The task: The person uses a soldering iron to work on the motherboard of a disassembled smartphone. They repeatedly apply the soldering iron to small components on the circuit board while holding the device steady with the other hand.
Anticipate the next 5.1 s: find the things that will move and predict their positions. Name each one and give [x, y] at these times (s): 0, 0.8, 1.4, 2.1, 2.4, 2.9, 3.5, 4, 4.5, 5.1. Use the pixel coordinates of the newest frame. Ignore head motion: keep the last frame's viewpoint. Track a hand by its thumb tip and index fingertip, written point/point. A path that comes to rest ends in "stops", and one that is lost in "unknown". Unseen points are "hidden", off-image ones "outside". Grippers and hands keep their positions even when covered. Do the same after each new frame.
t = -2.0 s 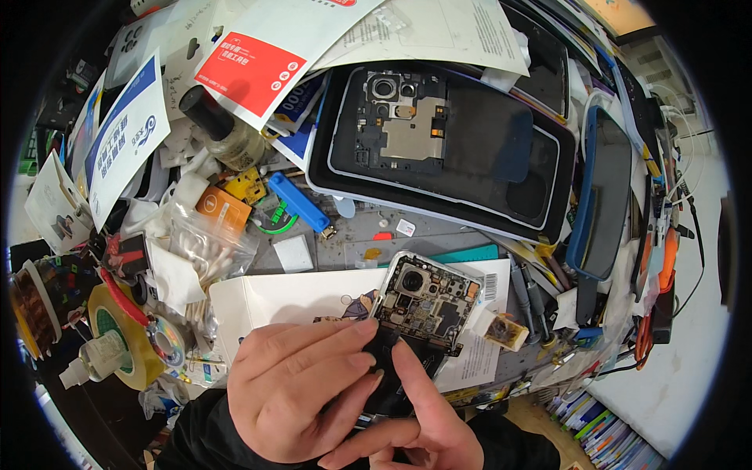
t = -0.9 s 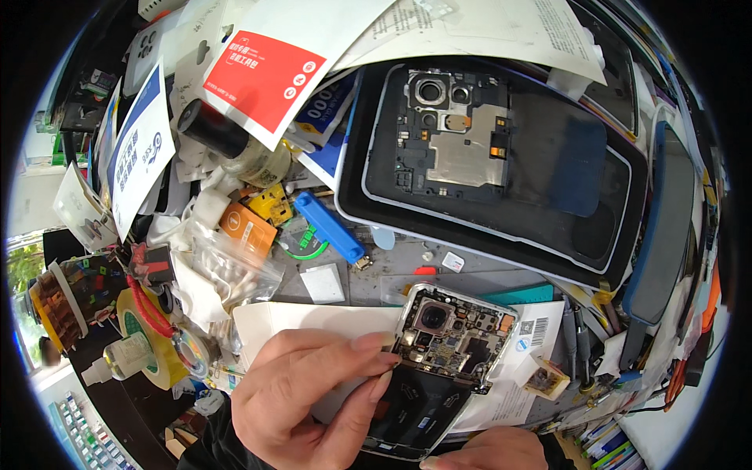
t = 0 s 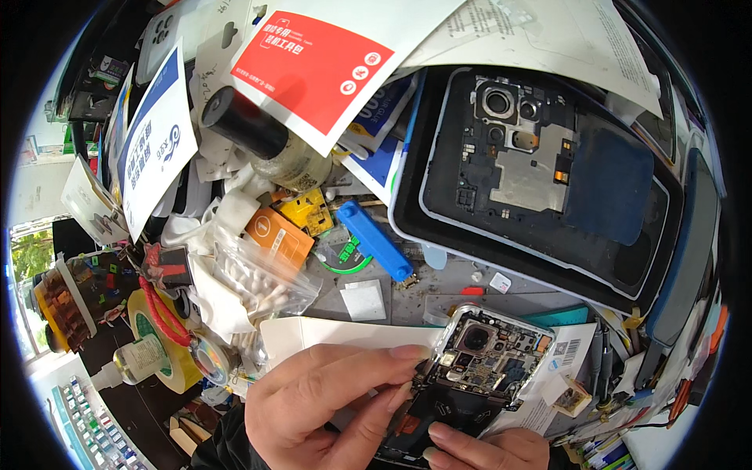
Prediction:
left hand: [386, 382]/[404, 344] [385, 397]/[375, 375] [392, 396]/[372, 389] [392, 396]/[372, 392] [392, 397]/[372, 391] [387, 394]/[373, 379] [395, 392]/[359, 374] [390, 392]/[353, 368] [392, 388]/[385, 364] [391, 388]/[383, 367]

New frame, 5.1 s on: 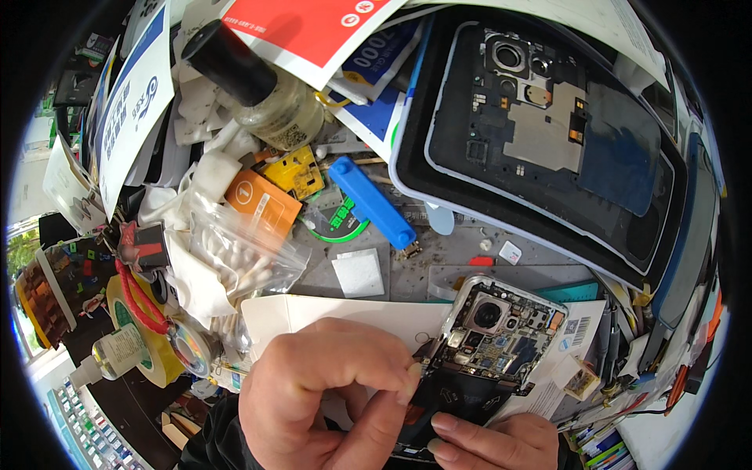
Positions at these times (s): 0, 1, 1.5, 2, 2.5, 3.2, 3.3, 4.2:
left hand: [390, 375]/[383, 350] [388, 377]/[368, 353] [387, 376]/[384, 339] [393, 380]/[334, 331] [402, 388]/[403, 333] [381, 391]/[382, 339] [383, 390]/[381, 339] [391, 387]/[379, 351]

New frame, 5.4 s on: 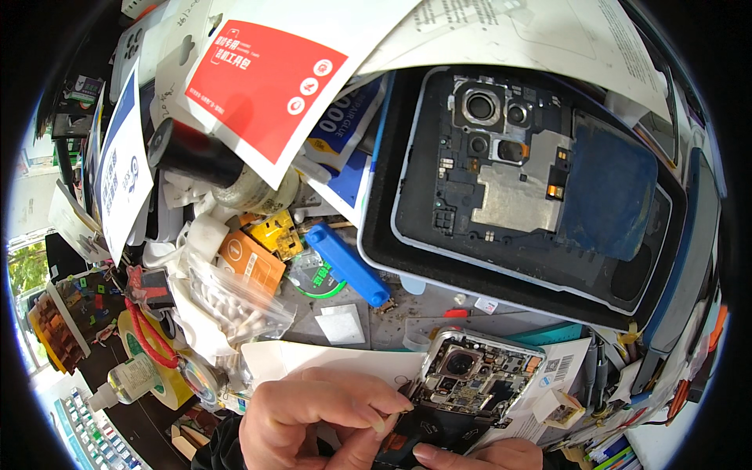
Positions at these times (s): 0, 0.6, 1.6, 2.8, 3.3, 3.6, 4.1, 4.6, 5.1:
left hand: [377, 422]/[355, 408] [379, 412]/[341, 363] [369, 401]/[343, 343] [368, 408]/[315, 323] [372, 403]/[323, 325] [360, 418]/[336, 384] [352, 452]/[339, 449] [355, 419]/[381, 426] [367, 414]/[392, 418]

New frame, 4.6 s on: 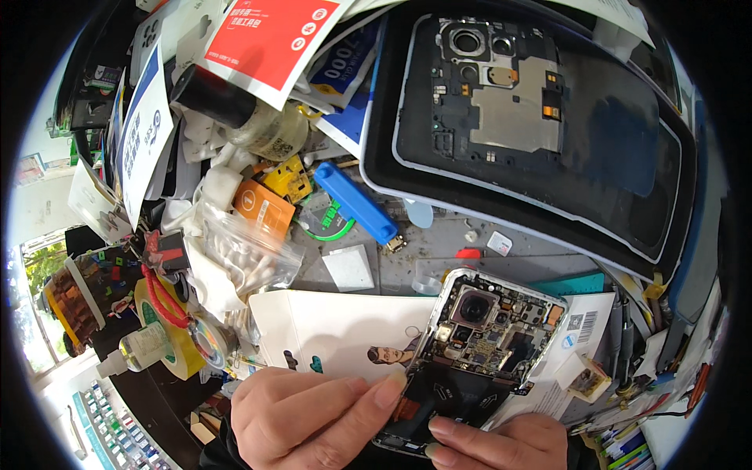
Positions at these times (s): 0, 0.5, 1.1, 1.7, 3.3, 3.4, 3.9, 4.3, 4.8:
disassembled smartphone: [470, 372] [471, 370] [474, 371] [477, 375] [448, 357] [445, 344] [449, 340] [458, 336] [499, 339]
left hand: [367, 387]/[390, 387] [378, 380]/[402, 377] [373, 381]/[394, 382] [368, 393]/[396, 381] [362, 376]/[367, 377] [341, 363]/[345, 355] [358, 400]/[348, 388] [413, 437]/[408, 426] [481, 459]/[490, 446]
right hand: [454, 451]/[439, 443] [457, 451]/[442, 442] [456, 453]/[438, 442] [453, 451]/[441, 440] outside unknown

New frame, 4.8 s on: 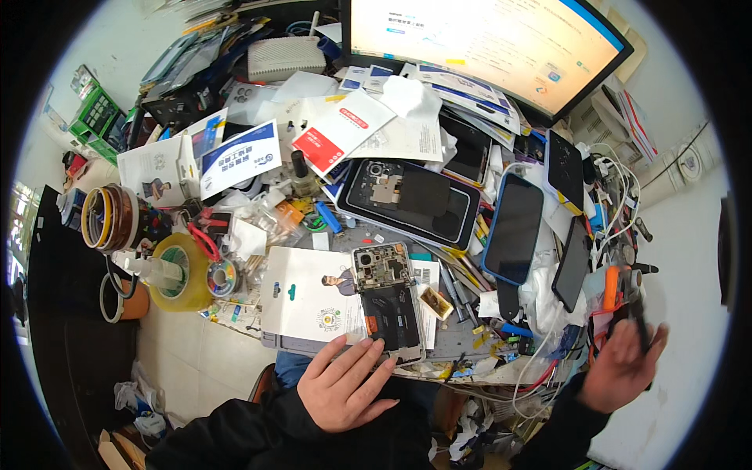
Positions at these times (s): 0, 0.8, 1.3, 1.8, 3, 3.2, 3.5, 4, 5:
soldering iron: [639, 320] [562, 379] [500, 360] [479, 345] [446, 330] [422, 309] [446, 317] [394, 317] [417, 386]
small box of rosin flux: [436, 302] [378, 292] [342, 285] [337, 285] [336, 277] stops
red test lead: hidden hidden hidden hidden hidden hidden hidden [619, 302] [597, 304]
left hand: [391, 399]/[391, 358] [402, 338]/[424, 315] [329, 308]/[334, 248] [312, 311]/[320, 256] [345, 341]/[346, 323] [336, 329]/[334, 313] [328, 332]/[317, 309] [361, 387]/[389, 341] [431, 386]/[458, 396]
right hand: [657, 345]/[651, 328] [570, 417]/[575, 393] [522, 382]/[518, 355] [501, 366]/[495, 340] [454, 353]/[466, 320] [427, 334]/[440, 301] [453, 339]/[460, 306] [463, 346]/[419, 309] [583, 298]/[584, 306]

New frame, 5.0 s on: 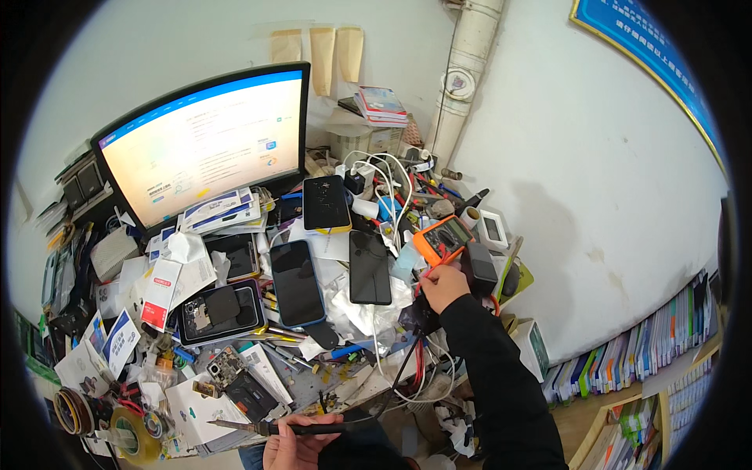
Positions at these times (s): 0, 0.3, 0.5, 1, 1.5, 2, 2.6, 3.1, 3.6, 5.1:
soldering iron: [273, 429] [277, 430] [280, 435] [273, 430] [270, 427] [263, 426] [269, 431] [280, 428] [269, 424] [243, 424]
orange multimeter: [443, 240] [443, 240] [443, 238] [451, 214] [435, 226] stops
red test lead: [428, 273] [432, 273] [435, 265] [451, 241] [389, 268] [389, 268] [398, 278] [440, 260] [515, 188] [351, 342]
dark plastic pouch: [418, 316] [418, 316] [418, 316] [418, 316] [422, 352] [485, 354] [433, 280] stops
left hand: [282, 424]/[315, 422] [294, 426]/[328, 423] [296, 429]/[330, 426] [287, 424]/[316, 421] [282, 420]/[306, 420] [277, 419]/[305, 417] [284, 424]/[314, 423] [296, 422]/[327, 421] [287, 419]/[318, 416] [233, 409]/[281, 399]
right hand: [419, 276]/[430, 279] [418, 277]/[428, 291] [426, 265]/[432, 279] [479, 210]/[467, 201] [425, 360]/[430, 327] [513, 334]/[502, 329] [417, 305]/[428, 294] [444, 246]/[444, 253] [546, 146]/[531, 141] [326, 443]/[302, 398]

